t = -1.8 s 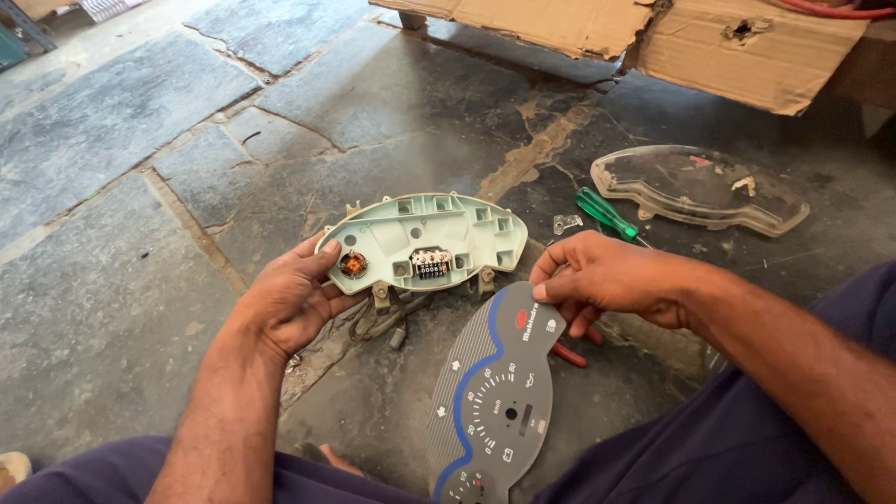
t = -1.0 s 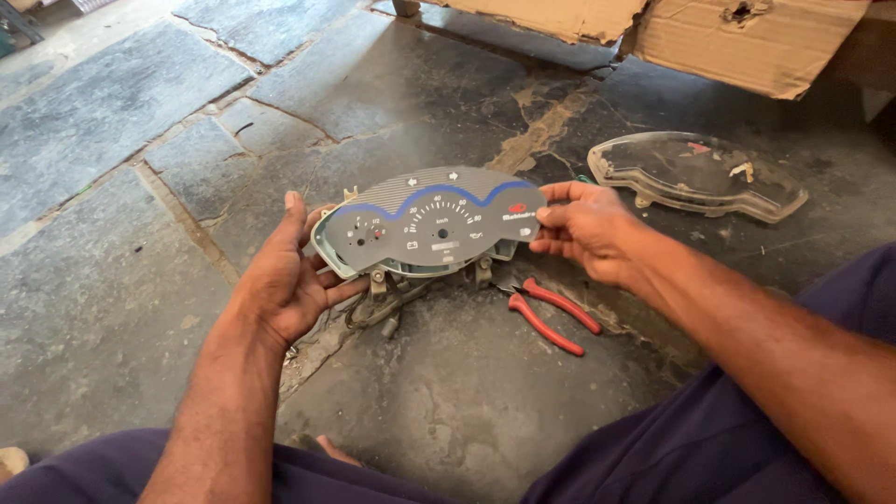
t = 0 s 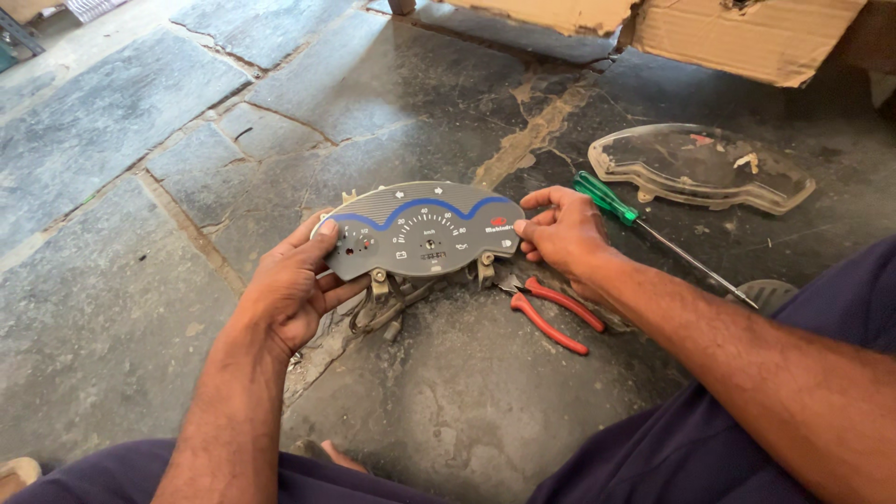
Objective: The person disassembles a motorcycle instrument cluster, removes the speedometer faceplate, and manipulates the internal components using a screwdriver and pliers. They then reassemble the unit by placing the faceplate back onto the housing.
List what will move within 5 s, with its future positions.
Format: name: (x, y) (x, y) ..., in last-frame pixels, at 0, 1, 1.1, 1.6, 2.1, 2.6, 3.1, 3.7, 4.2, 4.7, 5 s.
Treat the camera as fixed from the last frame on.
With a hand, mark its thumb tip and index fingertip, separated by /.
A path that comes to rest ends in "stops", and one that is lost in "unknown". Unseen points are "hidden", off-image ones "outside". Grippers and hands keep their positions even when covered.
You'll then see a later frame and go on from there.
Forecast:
pale green instrument cluster housing: (420, 276) (417, 276) (417, 277) (417, 279) (416, 280) (416, 280) (418, 280) (419, 279) (405, 220) (422, 232) (423, 232)
grey and blue speedometer faceplate: (423, 228) (428, 229) (428, 229) (427, 230) (429, 229) (428, 231) (429, 231) (433, 228) (474, 280) (513, 406) (503, 419)
left hand: (331, 227)/(346, 213) (323, 198)/(342, 242) (325, 198)/(343, 240) (325, 202)/(344, 231) (330, 200)/(346, 226) (329, 200)/(346, 230) (328, 203)/(346, 222) (327, 207)/(344, 225) (298, 199)/(343, 224) (392, 255)/(335, 219) (393, 264)/(351, 216)
right hand: (517, 227)/(522, 207) (517, 229)/(524, 211) (518, 228)/(524, 210) (516, 230)/(521, 210) (516, 228)/(523, 209) (517, 229)/(523, 209) (516, 230)/(523, 210) (527, 211)/(527, 209) (584, 207)/(579, 224) (617, 357)/(625, 359) (599, 326)/(615, 323)

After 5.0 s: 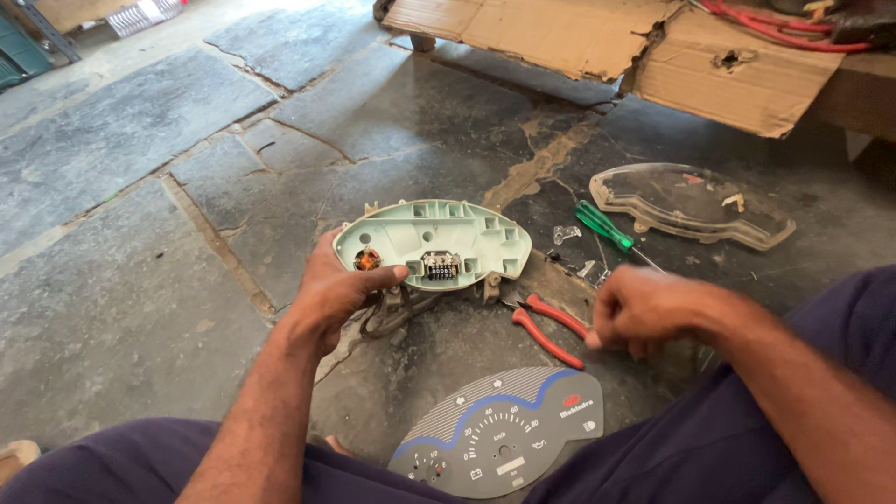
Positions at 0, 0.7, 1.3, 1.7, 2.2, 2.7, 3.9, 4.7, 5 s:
pale green instrument cluster housing: (433, 248) (437, 245) (430, 241) (441, 216) (453, 227) (348, 176) (317, 248) (306, 238) (313, 236)
green-handled screwdriver: (629, 245) (620, 234) (613, 248) (634, 217) (648, 208) (669, 181) (581, 92) (624, 228) (639, 245)
dark threaded cable fitting: hidden hidden hidden hidden hidden (406, 180) (280, 228) (315, 206) (341, 207)
left hand: (405, 275)/(367, 230) (403, 276)/(362, 215) (407, 275)/(342, 163) (452, 288)/(435, 151) (433, 275)/(451, 198) (370, 154)/(379, 149) (224, 207)/(294, 154) (226, 203)/(277, 163) (253, 196)/(289, 167)
right hand: (592, 344)/(607, 343) (605, 284)/(630, 241) (613, 261)/(620, 236) (597, 216)/(622, 208) (612, 198)/(628, 205) (633, 163)/(641, 189) (581, 57)/(628, 53) (676, 228)/(668, 234) (687, 248)/(669, 236)

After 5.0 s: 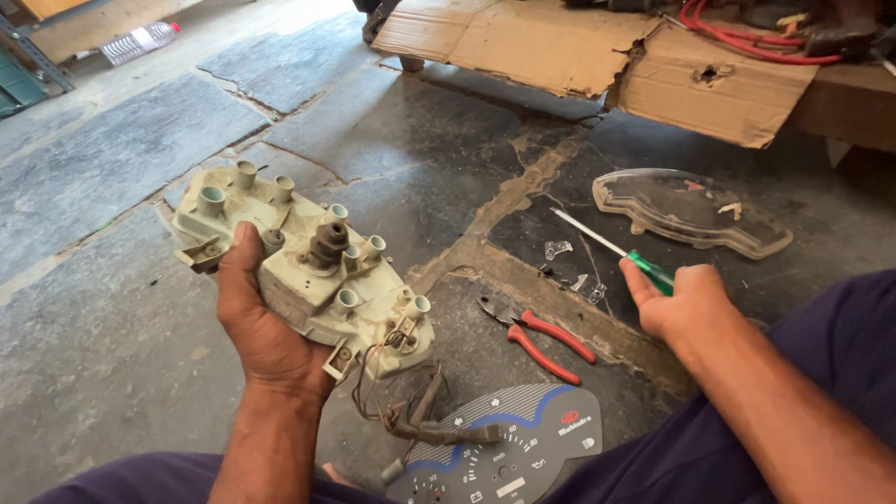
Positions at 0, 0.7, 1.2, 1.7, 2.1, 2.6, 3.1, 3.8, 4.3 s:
pale green instrument cluster housing: (305, 266) (396, 271) (402, 277) (452, 279) (428, 286) (366, 280) (371, 285) (358, 288) (350, 274)
red-handled pliers: (538, 335) (538, 335) (538, 335) (538, 335) (526, 330) (515, 325) (524, 325) (510, 310) (509, 307)
dark threaded cable fitting: (332, 237) (456, 298) (449, 306) (465, 366) (458, 355) (427, 325) (433, 325) (419, 308) (413, 300)
left hand: (244, 231)/(280, 199) (407, 263)/(407, 237) (422, 271)/(418, 234) (474, 326)/(437, 227) (455, 320)/(418, 234) (396, 283)/(359, 228) (396, 280)/(366, 238) (378, 266)/(353, 231) (370, 257)/(339, 225)
right hand: (682, 259)/(663, 248) (459, 267)/(463, 334) (457, 300)/(459, 347) (475, 359)/(477, 389) (474, 357)/(483, 368) (517, 357)/(526, 301) (525, 330)/(537, 305) (518, 346)/(522, 346) (514, 326)/(502, 326)

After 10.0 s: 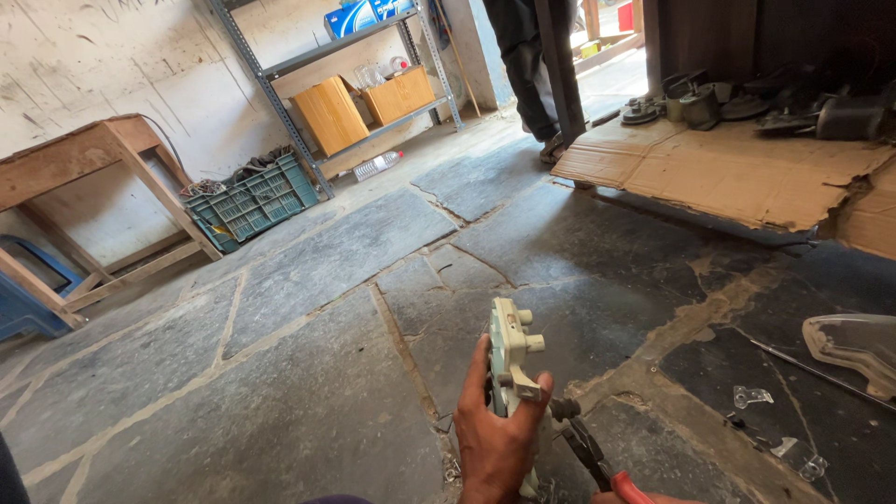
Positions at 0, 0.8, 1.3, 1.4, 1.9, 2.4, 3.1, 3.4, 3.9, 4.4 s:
pale green instrument cluster housing: (514, 385) (511, 384) (544, 384) (547, 384) (542, 379) (548, 386) (536, 394) (548, 399) (544, 391) (593, 421)
red-handled pliers: (610, 476) (632, 478) (637, 471) (639, 473) (635, 472) (639, 473) (629, 465) (659, 445) outside hidden
dark threaded cable fitting: (567, 409) (565, 386) (594, 412) (595, 413) (598, 403) (607, 404) (587, 395) (601, 403) (608, 415) (650, 464)
left hand: (551, 377)/(488, 332) (529, 358)/(506, 338) (575, 387)/(516, 320) (578, 391)/(520, 321) (573, 378)/(529, 335) (573, 380)/(550, 358) (516, 368)/(540, 350) (530, 359)/(555, 351) (564, 376)/(554, 383) (624, 405)/(610, 382)
right hand: (631, 482)/(622, 480) (629, 499)/(615, 492) (627, 473)/(611, 493) (627, 473)/outside (620, 489)/outside outside/(632, 478) outside/(622, 402) (682, 476)/(651, 384) (666, 499)/(684, 481) (656, 443)/(646, 467)

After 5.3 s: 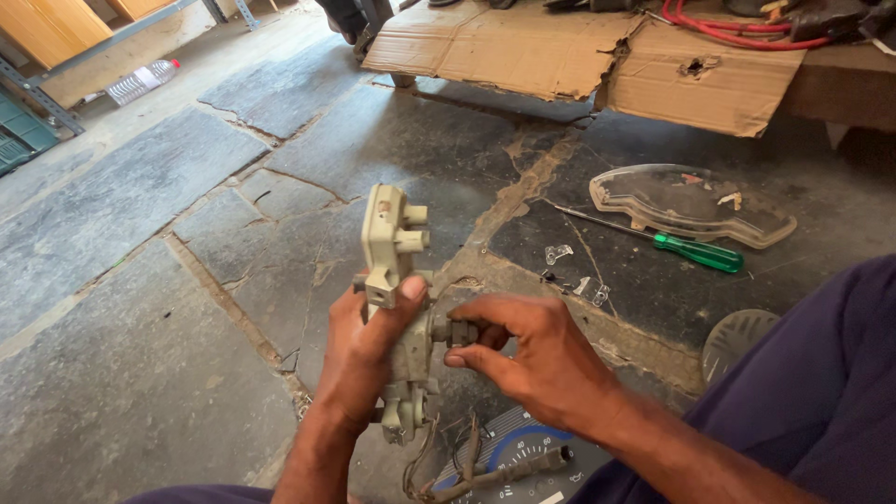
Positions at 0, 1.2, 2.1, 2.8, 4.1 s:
pale green instrument cluster housing: (399, 311) (389, 308) (394, 306) (388, 309) (299, 299)
left hand: (412, 286)/(418, 284) (400, 282)/(413, 295) (403, 283)/(410, 285) (401, 284)/(409, 291) (194, 275)/(274, 213)
right hand: (451, 362)/(455, 329) (455, 344)/(455, 303) (457, 334)/(447, 317) (459, 342)/(455, 300) (517, 395)/(530, 360)

